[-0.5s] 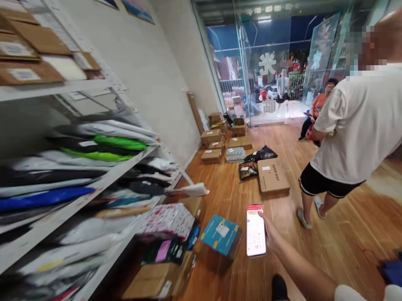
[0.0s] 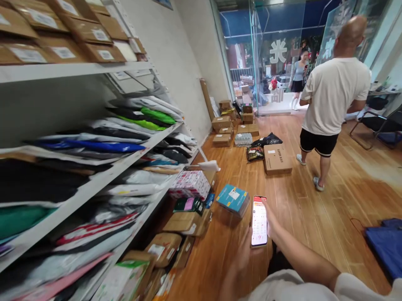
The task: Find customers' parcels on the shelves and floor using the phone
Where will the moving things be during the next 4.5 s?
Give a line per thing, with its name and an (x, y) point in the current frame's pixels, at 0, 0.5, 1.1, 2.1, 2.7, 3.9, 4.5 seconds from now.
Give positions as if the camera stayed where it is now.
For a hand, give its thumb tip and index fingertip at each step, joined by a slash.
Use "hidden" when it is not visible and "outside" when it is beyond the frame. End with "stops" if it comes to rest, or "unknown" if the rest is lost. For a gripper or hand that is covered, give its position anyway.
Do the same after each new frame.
smartphone: (259, 222) (259, 261) (269, 252) (281, 254) (281, 252) (279, 248) (275, 247)
left hand: (251, 226)/(254, 221) (254, 271)/(255, 247) (277, 285)/(261, 242) (292, 293)/(274, 240) (292, 287)/(268, 238) (288, 286)/(267, 236) (283, 286)/(263, 235)

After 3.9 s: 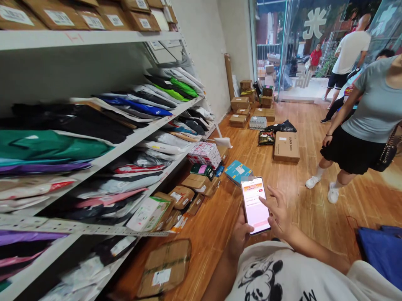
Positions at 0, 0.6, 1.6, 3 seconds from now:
left hand: (254, 228)/(250, 195) (250, 227)/(246, 194) (248, 222)/(245, 192) (242, 219)/(242, 193)
right hand: (268, 220)/(261, 199) (258, 230)/(251, 205) (253, 206)/(252, 193) (253, 210)/(248, 196)

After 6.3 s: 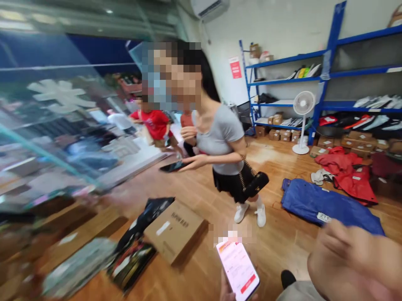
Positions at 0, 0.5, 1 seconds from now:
smartphone: hidden (262, 171) (269, 148)

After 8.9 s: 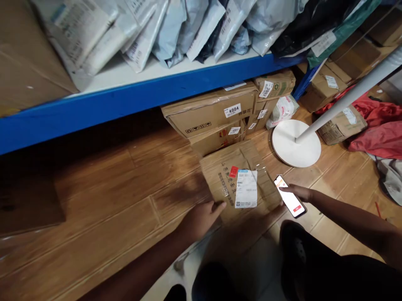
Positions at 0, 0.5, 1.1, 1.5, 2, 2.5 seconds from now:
smartphone: (290, 196) (290, 199) (276, 192) stops
cardboard box with white label and red sticker: (242, 188) (235, 175) stops
left hand: (225, 206)/(222, 214) (239, 222)/(241, 196) (237, 219)/(243, 196) (230, 209)/(242, 197) (231, 209)/(242, 199) (239, 222)/(241, 202)
right hand: (279, 189)/(280, 197) (291, 180)/(274, 189) (282, 212)/(272, 182) (281, 213)/(271, 177) (281, 213)/(274, 178) (281, 213)/(275, 176)

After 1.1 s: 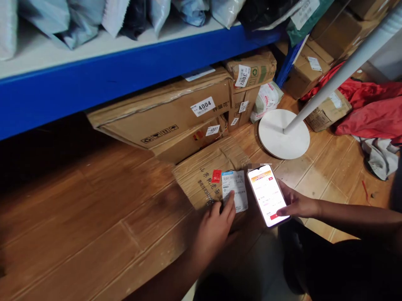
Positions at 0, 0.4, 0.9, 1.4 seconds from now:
left hand: (230, 228)/(233, 202) (221, 220)/(233, 203) (221, 220)/(233, 205) (232, 232)/(232, 209)

